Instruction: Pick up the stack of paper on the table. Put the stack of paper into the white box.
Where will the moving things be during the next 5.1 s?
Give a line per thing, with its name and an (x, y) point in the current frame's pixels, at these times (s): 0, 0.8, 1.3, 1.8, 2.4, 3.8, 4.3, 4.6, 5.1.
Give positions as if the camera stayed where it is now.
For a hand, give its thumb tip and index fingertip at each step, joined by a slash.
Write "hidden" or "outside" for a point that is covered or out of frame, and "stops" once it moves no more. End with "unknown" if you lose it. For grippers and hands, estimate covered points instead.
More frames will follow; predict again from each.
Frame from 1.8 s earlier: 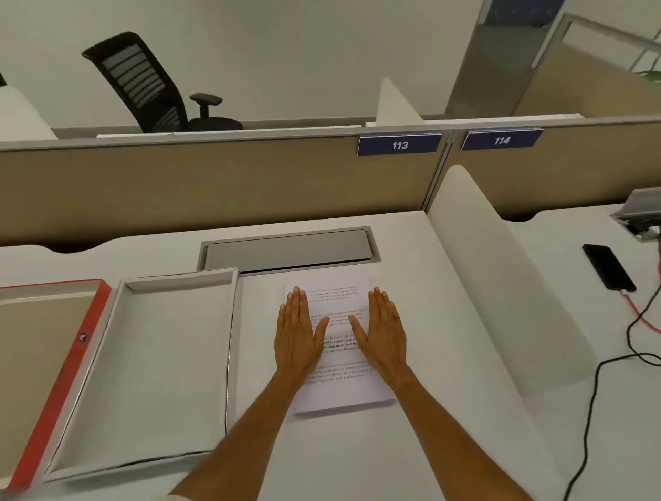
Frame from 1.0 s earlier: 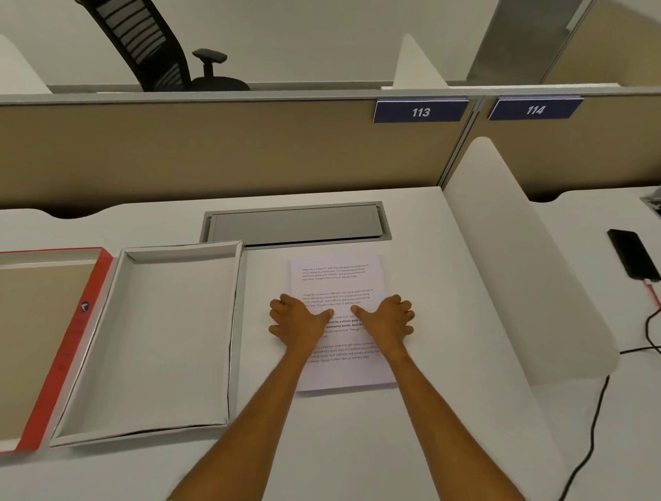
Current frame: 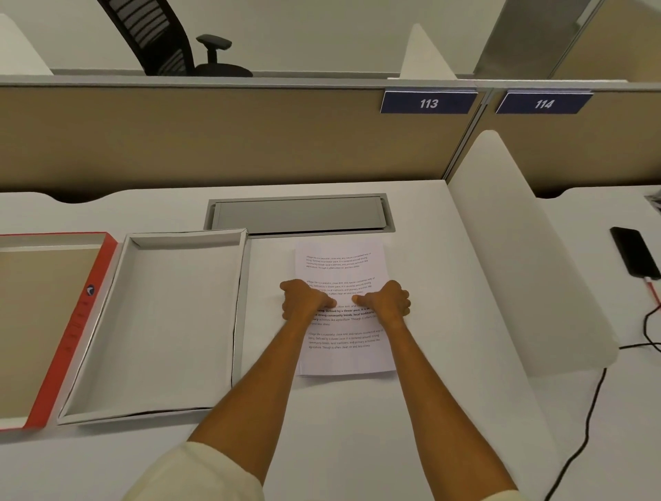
stack of printed paper: (344, 305) (358, 258) (365, 279) (361, 288) (357, 270) (160, 313) (149, 311) (154, 314) (156, 314)
left hand: (337, 299)/(302, 289) (334, 263)/(305, 251) (341, 285)/(315, 271) (340, 290)/(308, 267) (336, 276)/(311, 259) (143, 306)/(136, 291) (130, 305)/(126, 291) (135, 306)/(134, 295) (140, 308)/(137, 297)
right hand: (353, 296)/(383, 292) (375, 261)/(404, 251) (380, 281)/(413, 265) (377, 291)/(412, 269) (375, 280)/(402, 269) (187, 300)/(216, 292) (182, 303)/(204, 295) (193, 308)/(204, 303) (194, 304)/(199, 304)

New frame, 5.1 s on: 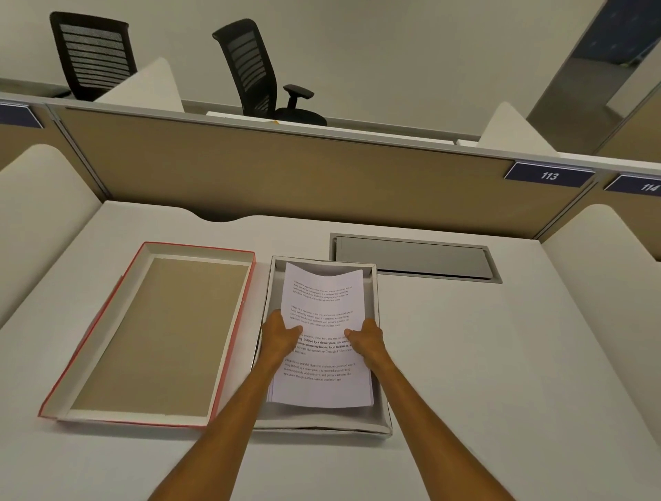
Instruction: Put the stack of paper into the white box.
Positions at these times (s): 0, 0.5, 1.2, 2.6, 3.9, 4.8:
left hand: (302, 327)/(294, 316) (301, 331)/(287, 318) (305, 336)/(280, 322) (333, 388)/(329, 380) (335, 399)/(329, 387) (293, 353)/(290, 342)
right hand: (346, 329)/(350, 330) (351, 335)/(355, 333) (349, 349)/(362, 328) (342, 288)/(346, 269) (332, 276)/(324, 276) (327, 281)/(320, 267)

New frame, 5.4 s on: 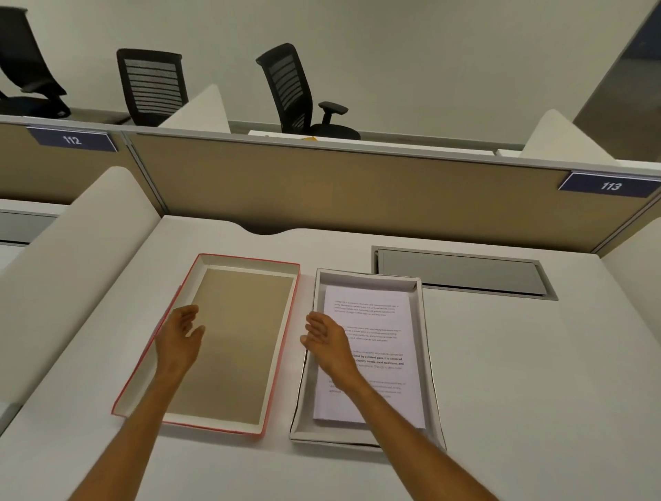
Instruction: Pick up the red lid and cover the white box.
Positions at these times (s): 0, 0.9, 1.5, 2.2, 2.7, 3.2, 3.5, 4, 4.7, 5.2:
red box lid: (222, 340) (218, 339) (216, 326) (255, 329) (286, 312) (353, 345) (367, 353) (372, 352) stops
left hand: (203, 331)/(195, 313) (150, 345)/(147, 343) (174, 306)/(152, 287) (264, 307)/(228, 275) (241, 312)/(257, 323) (291, 330)/(295, 317) (311, 333)/(302, 318) (318, 332)/(306, 314) (319, 334)/(302, 317) (354, 344)/(333, 316)
right hand: (299, 342)/(308, 318) (273, 386)/(274, 355) (243, 312)/(249, 303) (247, 283)/(256, 275) (315, 284)/(308, 281) (418, 316)/(422, 306) (432, 332)/(441, 322) (432, 335)/(428, 335) (424, 336)/(439, 332) (390, 350)/(409, 321)

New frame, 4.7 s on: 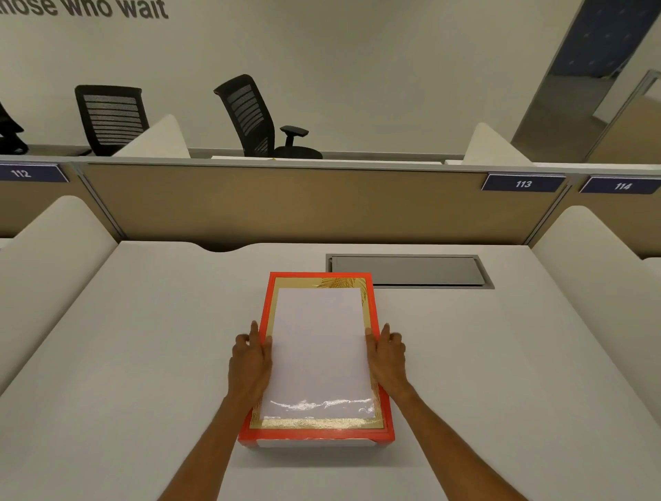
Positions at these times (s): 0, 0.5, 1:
left hand: (269, 337)/(254, 324) (301, 343)/(283, 320) (301, 346)/(283, 323)
right hand: (365, 329)/(383, 325) (333, 344)/(354, 317) (332, 349)/(353, 322)

